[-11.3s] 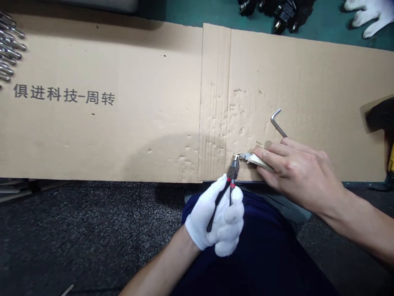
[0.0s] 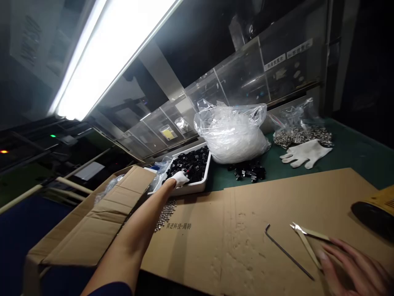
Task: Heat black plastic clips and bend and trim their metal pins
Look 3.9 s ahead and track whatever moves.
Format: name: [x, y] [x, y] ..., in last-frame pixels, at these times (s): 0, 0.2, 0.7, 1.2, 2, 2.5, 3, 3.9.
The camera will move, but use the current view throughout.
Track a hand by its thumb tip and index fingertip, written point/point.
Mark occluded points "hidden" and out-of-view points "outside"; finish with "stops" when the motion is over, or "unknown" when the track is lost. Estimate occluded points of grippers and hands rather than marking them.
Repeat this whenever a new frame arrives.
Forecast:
left hand: [193, 176]/[191, 173] [191, 178]/[189, 176] [188, 176]/[186, 175] [191, 175]/[189, 173] [230, 169]/[231, 169] [239, 178]/[237, 173] [247, 161]/[246, 161] [249, 162]/[249, 163]

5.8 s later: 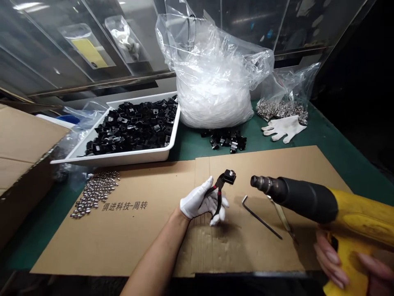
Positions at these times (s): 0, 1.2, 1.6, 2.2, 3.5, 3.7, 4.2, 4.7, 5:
red and black pliers: [218, 188] [226, 191] stops
yellow heat gun: [346, 217] [335, 213] [334, 211] stops
black plastic clip with metal pin: [230, 176] [238, 182] stops
left hand: [212, 177]/[227, 209] [221, 183]/[233, 210] stops
right hand: [362, 249]/[331, 248] [343, 246]/[325, 257] [343, 245]/[325, 255] [342, 244]/[326, 258] [344, 246]/[324, 253] [343, 246]/[325, 252] [344, 245]/[322, 244] [346, 247]/[315, 233] [344, 245]/[315, 231]

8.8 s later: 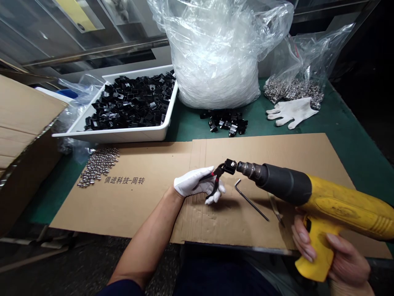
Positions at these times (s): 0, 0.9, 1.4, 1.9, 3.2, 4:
red and black pliers: [217, 174] [217, 175] [217, 176] [210, 161] [221, 171] [222, 170]
black plastic clip with metal pin: [230, 166] [230, 166] [230, 167] [213, 144] [230, 160] [230, 159]
left hand: [214, 166]/[223, 194] [214, 166]/[223, 195] [214, 166]/[222, 194] [216, 163]/[216, 167] [223, 174]/[218, 169] [223, 173]/[219, 168]
right hand: [329, 236]/[302, 220] [329, 233]/[302, 218] [328, 233]/[301, 219] [331, 230]/[309, 215] [327, 233]/[305, 232] [328, 235]/[304, 228]

